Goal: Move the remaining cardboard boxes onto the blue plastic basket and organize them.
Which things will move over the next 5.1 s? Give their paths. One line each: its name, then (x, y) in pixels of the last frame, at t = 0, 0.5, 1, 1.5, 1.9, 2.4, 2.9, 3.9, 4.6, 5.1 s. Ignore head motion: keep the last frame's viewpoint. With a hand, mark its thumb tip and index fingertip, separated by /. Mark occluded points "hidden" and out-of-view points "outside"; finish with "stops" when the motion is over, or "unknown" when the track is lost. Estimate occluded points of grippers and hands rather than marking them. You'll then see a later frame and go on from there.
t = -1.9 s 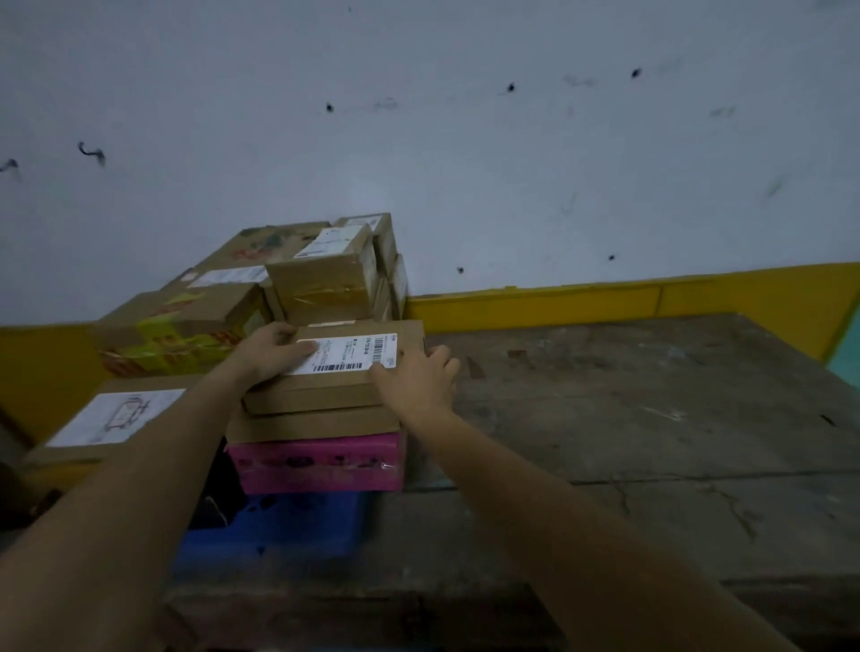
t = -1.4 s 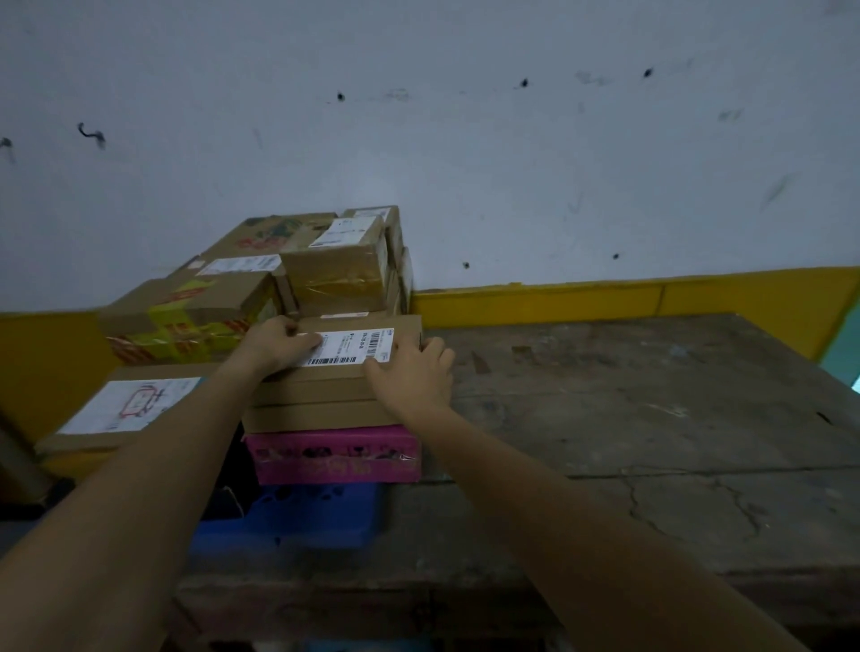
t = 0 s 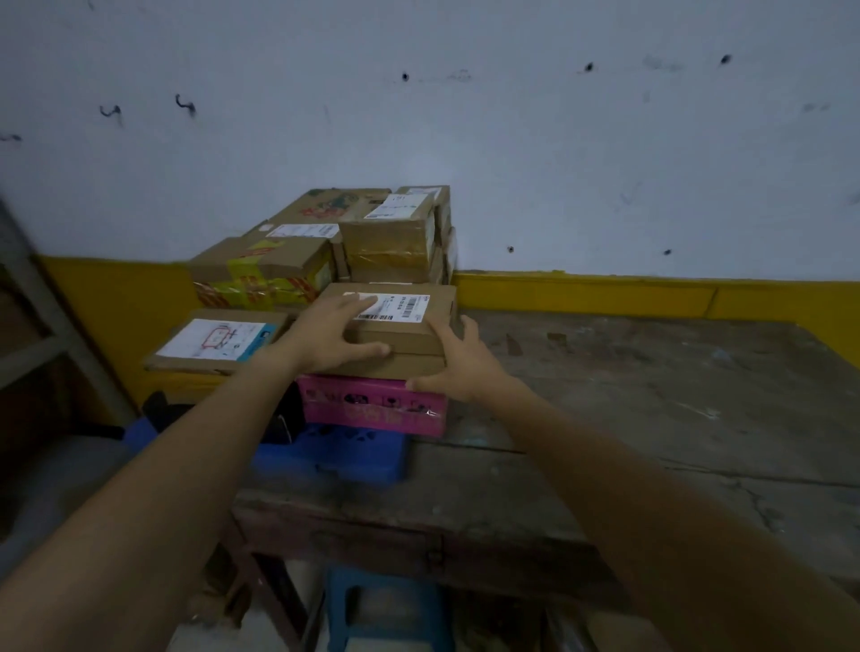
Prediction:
yellow-taped box with white and blue label: (215, 352) (215, 352) (215, 352) (215, 352) (215, 352) (215, 352) (215, 352) (255, 355) (266, 359) (266, 359)
left hand: (385, 346)/(372, 294) (364, 385)/(366, 307) (364, 372)/(362, 304) (356, 363)/(350, 305) (356, 360)/(349, 305) (348, 352)/(336, 297) (203, 386)/(175, 318) (230, 382)/(223, 330) (202, 418)/(167, 336) (207, 419)/(171, 336)
right hand: (405, 381)/(430, 308) (433, 394)/(430, 312) (433, 371)/(433, 314) (433, 364)/(436, 320) (431, 360)/(435, 322) (423, 355)/(438, 304) (322, 366)/(330, 308) (337, 359)/(332, 314) (330, 371)/(333, 309) (331, 372)/(333, 310)

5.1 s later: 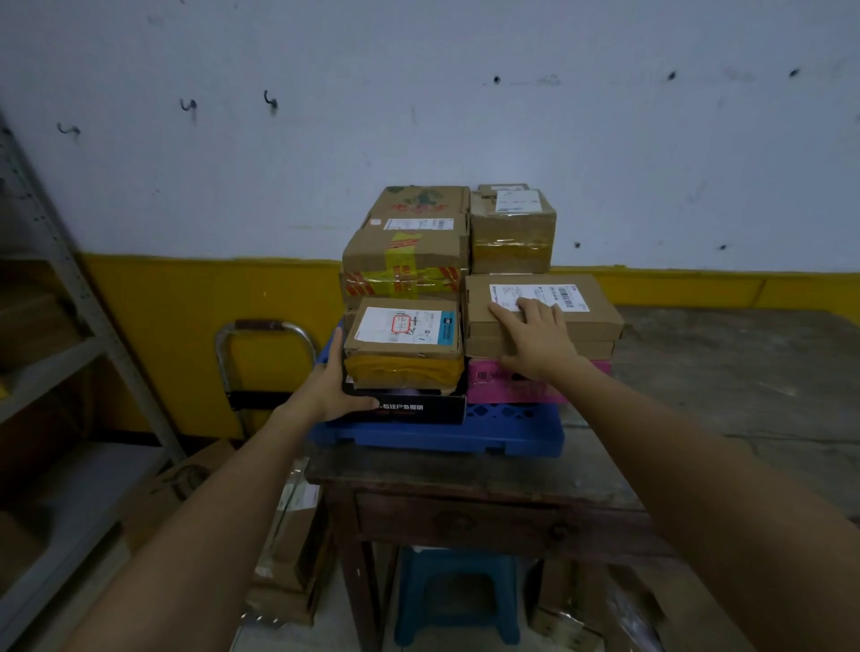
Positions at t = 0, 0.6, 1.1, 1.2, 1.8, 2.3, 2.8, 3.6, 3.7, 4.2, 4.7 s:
left hand: (380, 402)/(333, 324) (368, 340)/(329, 282) (391, 264)/(368, 238) (392, 264)/(369, 239) (401, 220)/(378, 210) (416, 237)/(392, 228) (394, 219)/(375, 214) (410, 199)/(393, 191) (409, 197)/(393, 187) (417, 208)/(395, 211) (422, 207)/(400, 208)
right hand: (496, 354)/(493, 297) (482, 290)/(495, 253) (440, 258)/(441, 237) (444, 253)/(442, 239) (507, 214)/(516, 179) (514, 238)/(516, 206) (509, 199)/(522, 185) (489, 173)/(501, 167) (484, 173)/(495, 169) (493, 187)/(514, 196) (497, 187)/(510, 193)

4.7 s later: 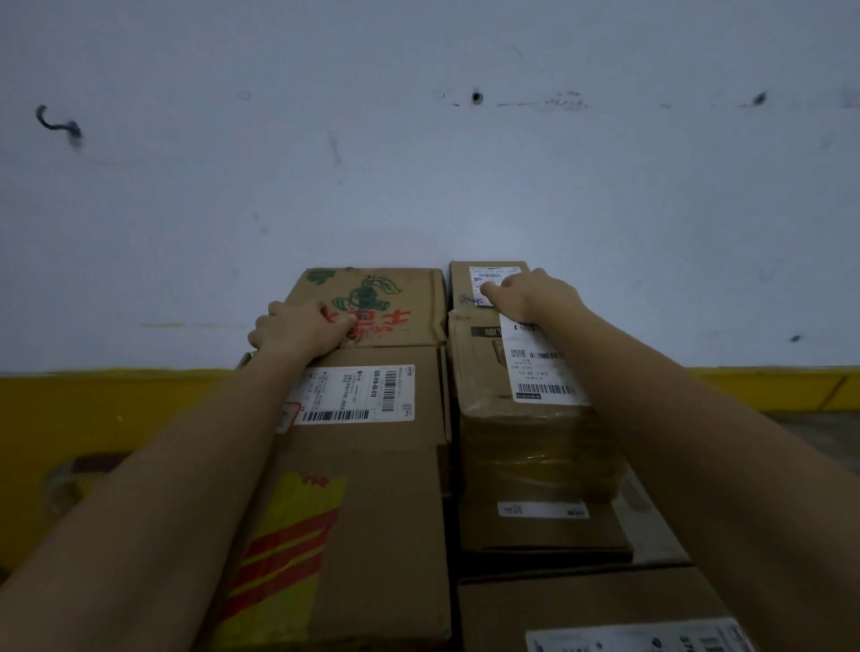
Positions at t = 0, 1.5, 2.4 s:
small cardboard box wrapped in shiny tape: (532, 393) (533, 387) (532, 422)
left hand: (357, 315)/(319, 310) (491, 361)/(469, 322) (418, 389)/(400, 333)
right hand: (488, 282)/(507, 283) (523, 328)/(549, 303) (514, 425)/(533, 357)

